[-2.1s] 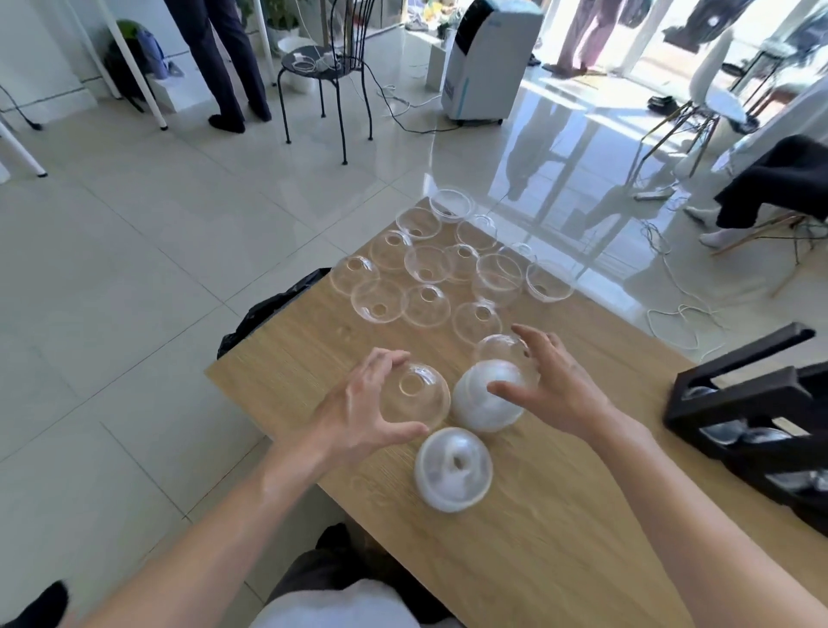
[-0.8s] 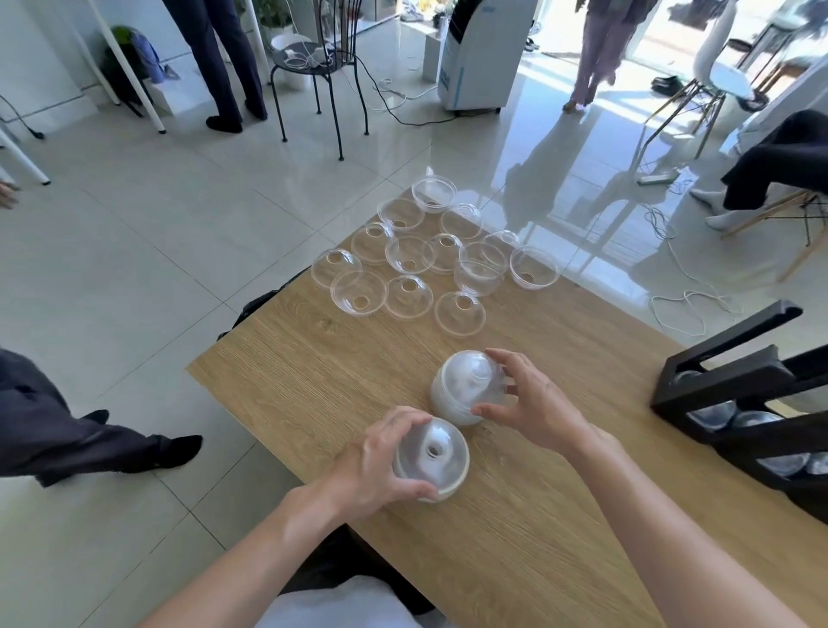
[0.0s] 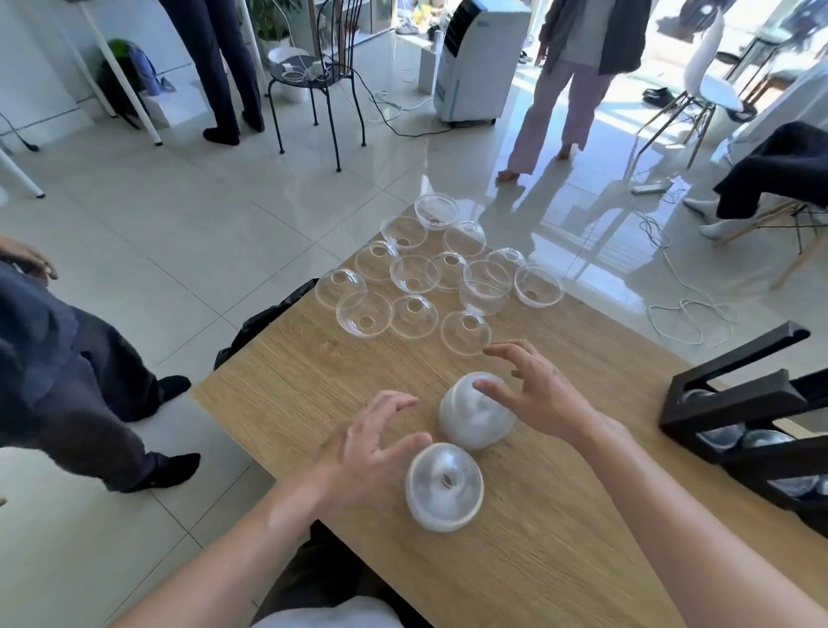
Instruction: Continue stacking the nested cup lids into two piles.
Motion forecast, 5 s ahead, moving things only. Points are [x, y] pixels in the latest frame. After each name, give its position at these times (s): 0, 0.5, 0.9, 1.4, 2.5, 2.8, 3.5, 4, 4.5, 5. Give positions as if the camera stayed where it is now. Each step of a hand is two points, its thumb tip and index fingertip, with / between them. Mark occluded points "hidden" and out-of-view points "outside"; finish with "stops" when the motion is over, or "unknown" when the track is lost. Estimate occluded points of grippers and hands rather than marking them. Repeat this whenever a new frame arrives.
clear dome lid: [365, 313] [365, 313] [373, 315] [363, 324] [358, 394] [359, 397] [389, 400] [438, 466] [451, 485] [448, 486]
clear dome lid: [413, 316] [413, 316] [412, 319] [407, 323] [444, 336] [446, 335] [478, 398] [479, 402] stops
left hand: [426, 436]/[419, 396] [374, 334]/[372, 298] [364, 336]/[395, 283] [356, 354]/[385, 294] [364, 428]/[356, 354] [368, 428]/[381, 363] [394, 440]/[393, 364] [439, 508]/[454, 418] [461, 530]/[466, 442] [438, 449]/[433, 402]
right hand: [478, 381]/[484, 348] [412, 322]/[419, 298] [402, 330]/[407, 294] [404, 340]/[411, 298] [428, 361]/[452, 306] [432, 359]/[454, 304] [469, 423]/[490, 362] [467, 432]/[493, 371] [500, 423]/[514, 385] [482, 386]/[487, 360]

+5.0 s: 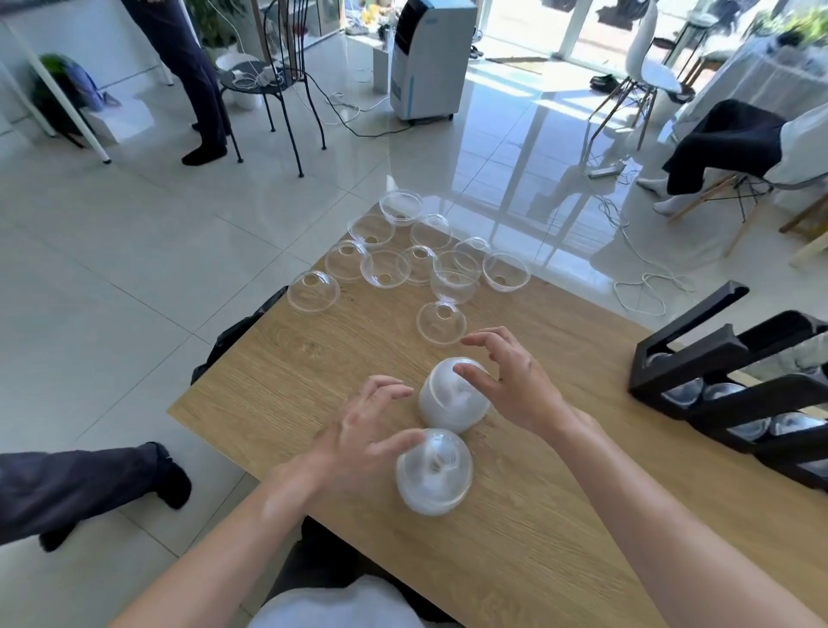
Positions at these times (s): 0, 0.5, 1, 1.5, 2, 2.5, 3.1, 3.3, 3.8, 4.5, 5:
clear dome lid: [313, 290] [313, 290] [316, 292] [322, 301] [355, 315] [362, 364] [408, 428] [443, 452] [440, 467] hidden hidden
clear dome lid: [441, 321] [441, 321] [438, 320] [431, 329] [459, 321] [462, 377] [460, 390] [460, 389] [460, 389] hidden hidden
left hand: [422, 433]/[413, 390] [324, 321]/[315, 320] [322, 306]/[320, 265] [324, 312]/[326, 277] [355, 333]/[356, 284] [373, 390]/[354, 327] [427, 467]/[404, 390] [458, 488]/[439, 413] [462, 512]/[450, 419] [389, 323]/[382, 320] [373, 295]/[414, 235]
right hand: [459, 369]/[462, 344] [416, 310]/[422, 305] [425, 333]/[440, 303] [418, 343]/[435, 310] [446, 341]/[464, 292] [454, 397]/[464, 338] [459, 408]/[476, 349] [481, 401]/[486, 363] [479, 393]/[482, 363] [462, 300]/[463, 300] [449, 277]/[448, 267]

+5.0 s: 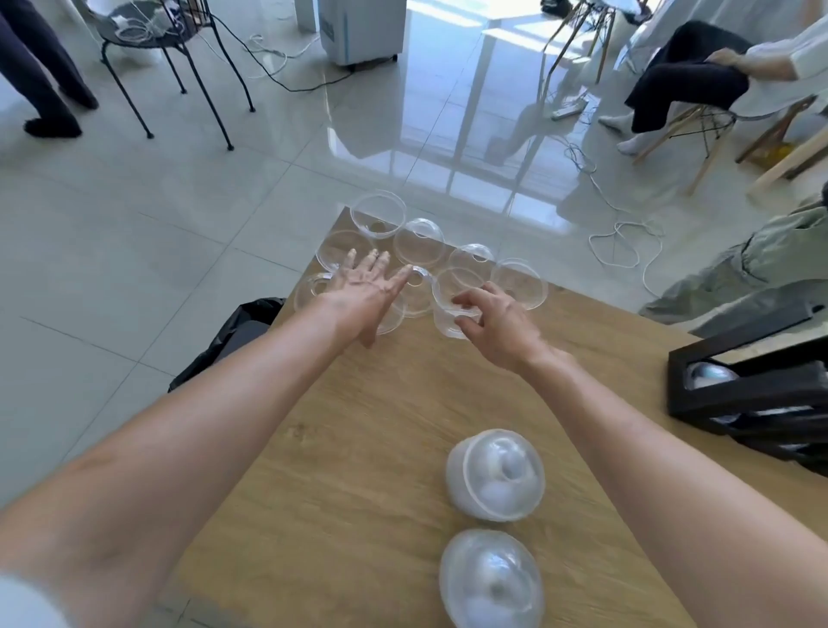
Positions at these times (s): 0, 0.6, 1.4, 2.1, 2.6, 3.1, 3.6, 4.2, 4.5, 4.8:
clear dome lid: [380, 312] [385, 339] [387, 392] [395, 403] [406, 464] [404, 519] [492, 592] [519, 622] stops
clear dome lid: [459, 316] [463, 360] [463, 381] [475, 370] [519, 419] [507, 480] stops
left hand: [364, 343]/[405, 259] [399, 372]/[416, 298] [400, 436]/[389, 353] [409, 435]/[389, 368] [427, 498]/[391, 423] [429, 557]/[385, 473] outside/[478, 531] outside/[514, 560] outside/[519, 561] [496, 549]/[469, 475]
right hand: [459, 316]/[455, 300] [487, 342]/[475, 343] [447, 389]/[463, 344] [468, 401]/[473, 334] [517, 459]/[523, 381] [500, 518]/[496, 429] [504, 532]/[504, 440] [536, 559]/[531, 427] [551, 510]/[532, 431] [534, 409]/[519, 383]

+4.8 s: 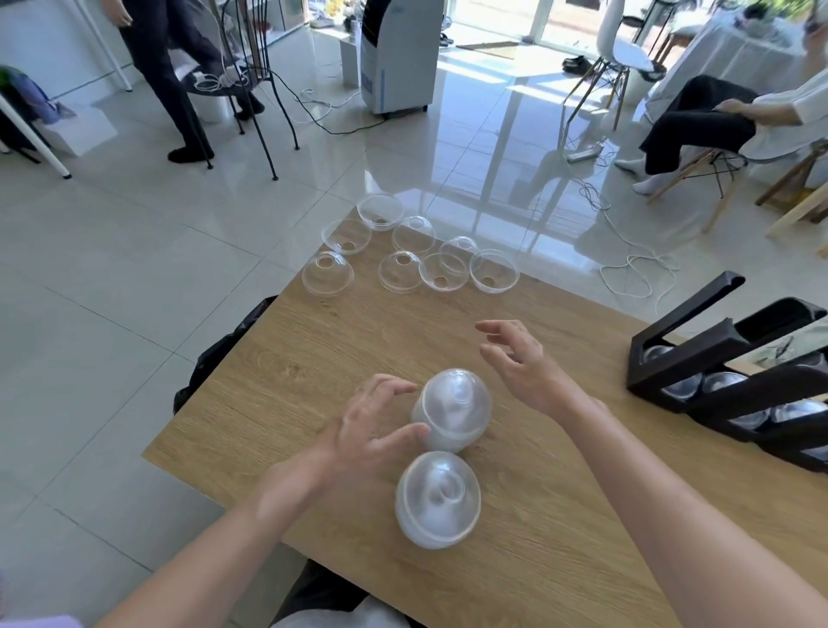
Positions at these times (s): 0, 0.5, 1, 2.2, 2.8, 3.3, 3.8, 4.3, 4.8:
clear dome lid: [444, 271] [444, 271] [447, 272] [424, 348] [410, 342] [383, 370] [405, 441] [442, 497] [443, 497]
clear dome lid: [493, 271] [493, 271] [494, 274] [503, 350] [502, 347] [473, 363] [456, 403] stops
left hand: [426, 427]/[419, 387] [415, 303]/[410, 282] [444, 287]/[445, 286] [427, 363]/[435, 312] [414, 361]/[416, 311] [397, 396]/[381, 334] [417, 495]/[390, 408] [454, 542]/[449, 456] [456, 551]/[449, 453]
right hand: [481, 345]/[473, 329] [488, 295]/[494, 287] [493, 294]/[492, 288] [505, 338]/[523, 326] [487, 358]/[507, 317] [462, 389]/[480, 324] [443, 436]/[449, 362] [473, 411]/[479, 367] [467, 401]/[471, 358]

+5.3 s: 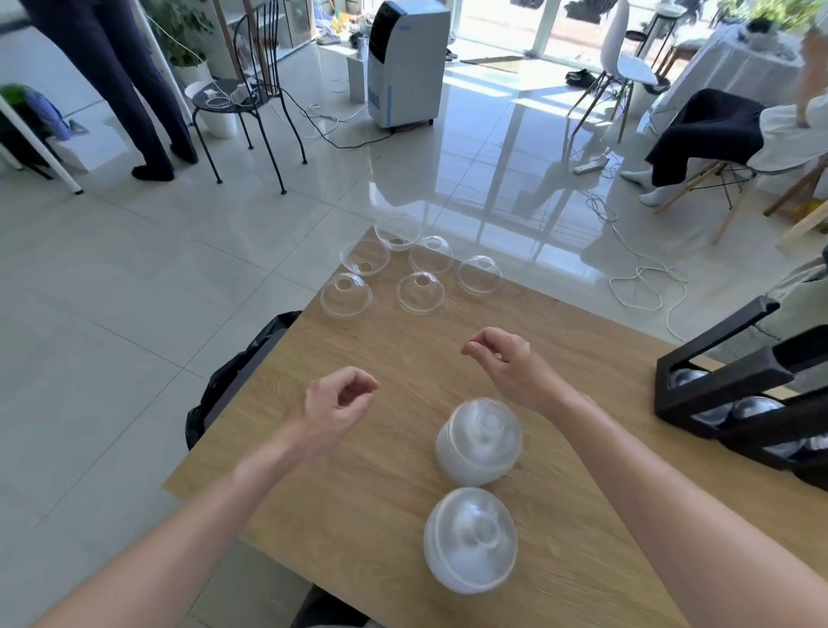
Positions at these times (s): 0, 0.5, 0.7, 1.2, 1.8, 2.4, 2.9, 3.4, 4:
clear dome lid: [345, 295] [345, 295] [347, 293] [349, 301] [367, 323] [374, 408] [394, 438] [451, 482] [475, 543]
clear dome lid: [420, 293] [420, 293] [419, 291] [427, 300] [469, 286] [480, 405] [486, 432] [488, 430] [488, 423]
left hand: [373, 397]/[377, 391] [339, 291]/[334, 280] [347, 300]/[340, 266] [352, 317]/[345, 275] [379, 347]/[361, 293] [393, 437]/[366, 376] [412, 478]/[389, 400] [466, 541]/[448, 438] [486, 597]/[489, 505]
right hand: [470, 344]/[463, 352] [417, 285]/[426, 278] [410, 296]/[420, 268] [413, 310]/[424, 276] [451, 304]/[470, 258] [474, 434]/[486, 367] [480, 468]/[491, 395] [486, 469]/[497, 397] [487, 456]/[496, 387]

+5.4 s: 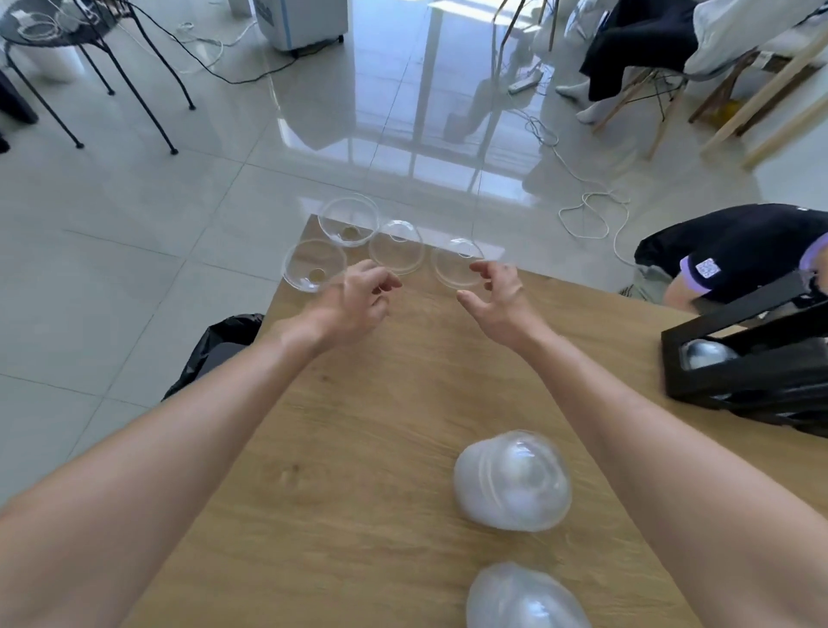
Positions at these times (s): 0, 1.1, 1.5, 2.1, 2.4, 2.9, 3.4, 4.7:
clear dome lid: [396, 245] [421, 265] [434, 306] [477, 416] [475, 432] [526, 456] [547, 496] [548, 508]
clear dome lid: [458, 262] [497, 269] [535, 298] [639, 488] [617, 613] outside outside hidden
stack of nested dome lids: [527, 601] [527, 601] [527, 601] [527, 601] [527, 601] [527, 601] outside [636, 552]
stack of nested dome lids: [512, 480] [512, 480] [512, 480] [512, 480] [512, 480] [512, 480] [516, 493] [544, 530]
left hand: [383, 299]/[396, 288] [415, 293]/[441, 235] [432, 348]/[445, 264] [493, 462]/[471, 348] [494, 473]/[466, 378] [540, 498]/[524, 395] [549, 528]/[551, 432] [553, 504]/[520, 390]
right hand: [459, 293]/[471, 268] [481, 283]/[506, 244] [522, 317]/[549, 266] [632, 531]/[657, 446] outside/[628, 557] outside/[553, 616] outside/[578, 612] [619, 475]/[617, 424]

